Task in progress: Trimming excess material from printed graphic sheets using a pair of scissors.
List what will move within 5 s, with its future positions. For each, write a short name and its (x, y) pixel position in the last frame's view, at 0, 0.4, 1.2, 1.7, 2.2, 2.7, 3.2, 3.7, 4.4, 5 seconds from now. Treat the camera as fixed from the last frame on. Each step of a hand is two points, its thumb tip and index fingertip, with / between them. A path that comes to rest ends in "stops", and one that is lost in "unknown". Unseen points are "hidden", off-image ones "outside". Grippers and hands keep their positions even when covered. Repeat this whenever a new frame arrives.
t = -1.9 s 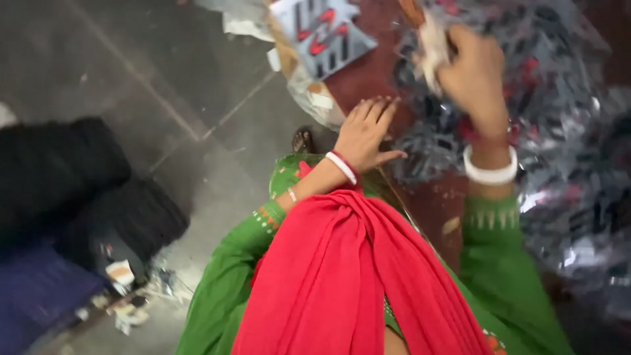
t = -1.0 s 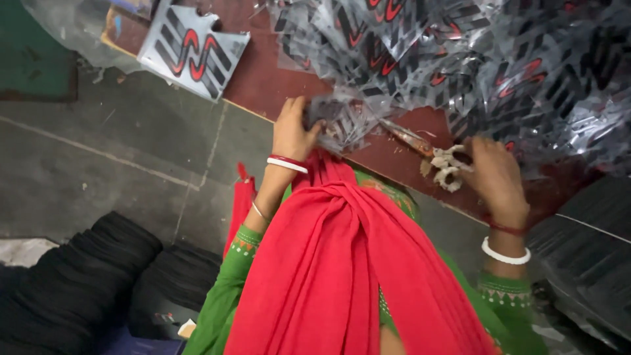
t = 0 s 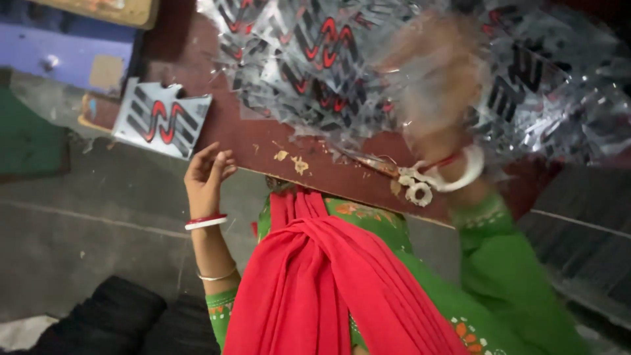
stack of clear sheets with black and red logo: hidden hidden (305, 82) (289, 105) (287, 95) (290, 97) (284, 107) (260, 142) (256, 160) (249, 164)
left hand: (222, 157)/(220, 144) (239, 157)/(236, 145) (289, 112)/(302, 93) (253, 106)/(287, 81) (269, 108)/(307, 101) (282, 115)/(301, 114) (263, 112)/(293, 101) (241, 148)/(266, 108) (237, 174)/(261, 139) (229, 173)/(259, 141)
right hand: (340, 126)/(341, 110) (359, 51)/(369, 17) (343, 52)/(336, 39) (337, 68)/(334, 66) (295, 131)/(284, 122) (296, 133)/(286, 125) (309, 153)/(284, 132) (294, 165)/(272, 161) (295, 122)/(294, 91) (326, 95)/(333, 78)

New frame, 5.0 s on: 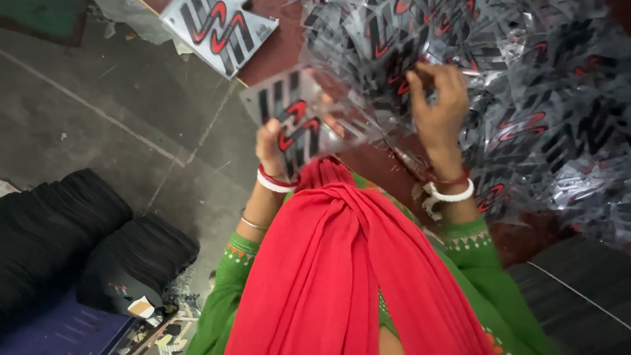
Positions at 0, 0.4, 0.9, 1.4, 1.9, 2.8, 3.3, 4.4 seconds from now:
stack of clear sheets with black and red logo: (298, 120) (293, 110) (303, 109) (295, 104) (339, 118) (339, 127) (359, 163) (339, 115)
left hand: (276, 122)/(314, 101) (273, 101)/(306, 71) (290, 97)/(320, 72) (280, 95)/(313, 75) (309, 119)/(352, 100) (320, 132)/(365, 111) (352, 176)/(387, 167) (308, 94)/(365, 67)
right hand: (401, 81)/(415, 67) (396, 97)/(433, 65) (418, 85)/(439, 59) (454, 86)/(446, 79) (388, 63)/(382, 64) (422, 102)/(409, 55) (350, 135)/(347, 125) outside

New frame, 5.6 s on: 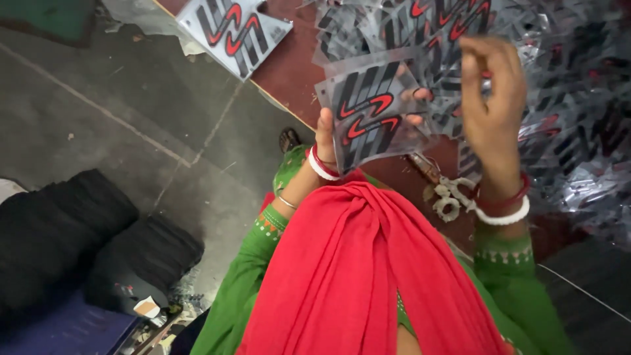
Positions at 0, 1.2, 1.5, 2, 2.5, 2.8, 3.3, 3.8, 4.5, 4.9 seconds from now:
stack of clear sheets with black and red logo: (367, 115) (336, 117) (334, 107) (333, 89) (336, 96) (336, 95) (345, 83) (345, 94) (329, 93) (354, 102)
left hand: (319, 108)/(399, 74) (322, 125)/(352, 81) (311, 96)/(351, 62) (312, 82)/(347, 49) (319, 95)/(354, 53) (308, 83)/(346, 47) (308, 77)/(351, 61) (312, 80)/(363, 59) (288, 86)/(341, 43) (330, 113)/(370, 88)
right hand: (467, 56)/(468, 51) (457, 50)/(461, 38) outside/(520, 1) (346, 134)/(335, 116) (444, 67)/(462, 45) (472, 69)/(475, 39) (355, 133)/(339, 103) (413, 100)/(393, 64) (333, 149)/(328, 123) (359, 192)/(367, 127)

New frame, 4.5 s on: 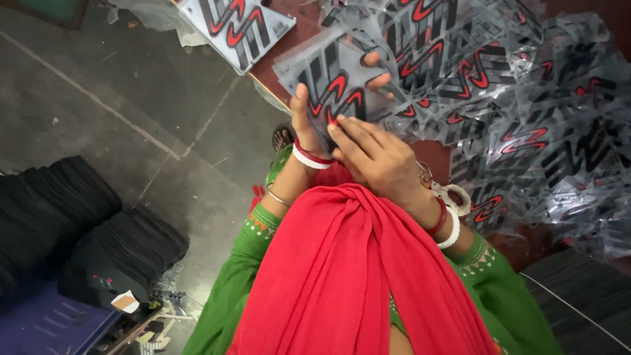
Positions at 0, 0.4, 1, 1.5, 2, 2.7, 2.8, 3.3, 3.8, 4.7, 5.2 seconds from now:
scissors with cloth-wrapped handles: (436, 187) (436, 187) (436, 187) (436, 187) (436, 187) (436, 187) (436, 187) (454, 178) (434, 176) (386, 160) (384, 146)
stack of clear sheets with black and red logo: (335, 94) (360, 105) (360, 166) (363, 155) (359, 135) (347, 127) (349, 133) (333, 105) (297, 84) (321, 93) (342, 103)
left hand: (296, 84)/(350, 46) (334, 114)/(375, 91) (355, 169)/(378, 152) (346, 160)/(376, 144) (364, 157)/(385, 137) (350, 144)/(370, 120) (343, 140)/(372, 116) (323, 105)/(355, 117) (291, 85)/(321, 77) (305, 102)/(345, 80) (335, 119)/(367, 74)
right hand: (336, 151)/(333, 124) (362, 194)/(374, 129) (346, 147)/(319, 117) (345, 149)/(340, 152) (325, 124)/(336, 124) (360, 77)/(364, 78) (411, 65)/(406, 64) (468, 189)/(473, 179) (449, 201)/(459, 183) (398, 177)/(379, 179) (387, 164)/(370, 170)

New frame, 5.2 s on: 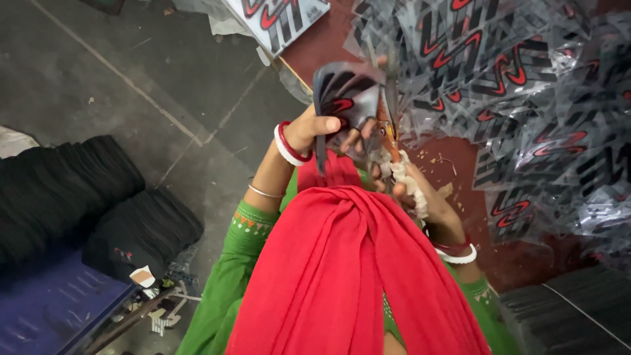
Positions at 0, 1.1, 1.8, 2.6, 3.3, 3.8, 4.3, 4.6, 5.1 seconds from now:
scissors with cloth-wrapped handles: (393, 150) (399, 148) (427, 153) (395, 167) (388, 166) (389, 155) (395, 148) (395, 144) (385, 149)
stack of clear sheets with black and red logo: (345, 106) (371, 114) (336, 85) (352, 80) (341, 81) (344, 81) (355, 62) (364, 70) (355, 79)
left hand: (336, 125)/(376, 76) (370, 135)/(391, 119) (328, 98)/(375, 37) (361, 128)/(383, 27) (348, 123)/(376, 35) (338, 91)/(389, 71) (375, 71)/(387, 61) (391, 84)/(377, 43) (376, 95)/(371, 81)
right hand: (394, 170)/(376, 175) (383, 172)/(386, 175) (417, 191)/(416, 186) (406, 216)/(376, 182) (401, 211)/(374, 170) (387, 202)/(381, 180) (392, 183)/(385, 180) (394, 180)/(388, 176) (376, 181)/(380, 185)

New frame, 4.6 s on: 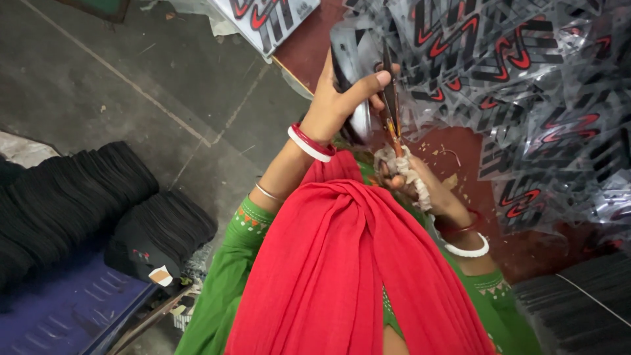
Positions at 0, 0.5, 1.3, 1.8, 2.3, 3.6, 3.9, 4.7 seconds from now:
scissors with cloth-wrapped handles: (395, 140) (386, 145) (384, 146) (406, 135) (500, 82) (423, 153) (399, 161) (403, 156)
stack of clear sheets with black and red logo: (355, 67) (347, 77) (343, 67) (382, 66) (392, 76) (329, 8) (321, 15) (320, 42)
left hand: (381, 79)/(366, 39) (368, 92)/(364, 77) (360, 80)/(374, 77) (394, 79)/(397, 52) (395, 96)/(412, 11) (374, 41)/(368, 23) (373, 38)/(367, 9) (370, 77)/(369, 68)
right hand: (396, 176)/(390, 172) (378, 178)/(382, 181) (376, 174)/(373, 171) (388, 165)/(395, 178) (434, 102)/(460, 89) (424, 185)/(413, 170) (395, 205)/(389, 170) (391, 188)/(395, 166)

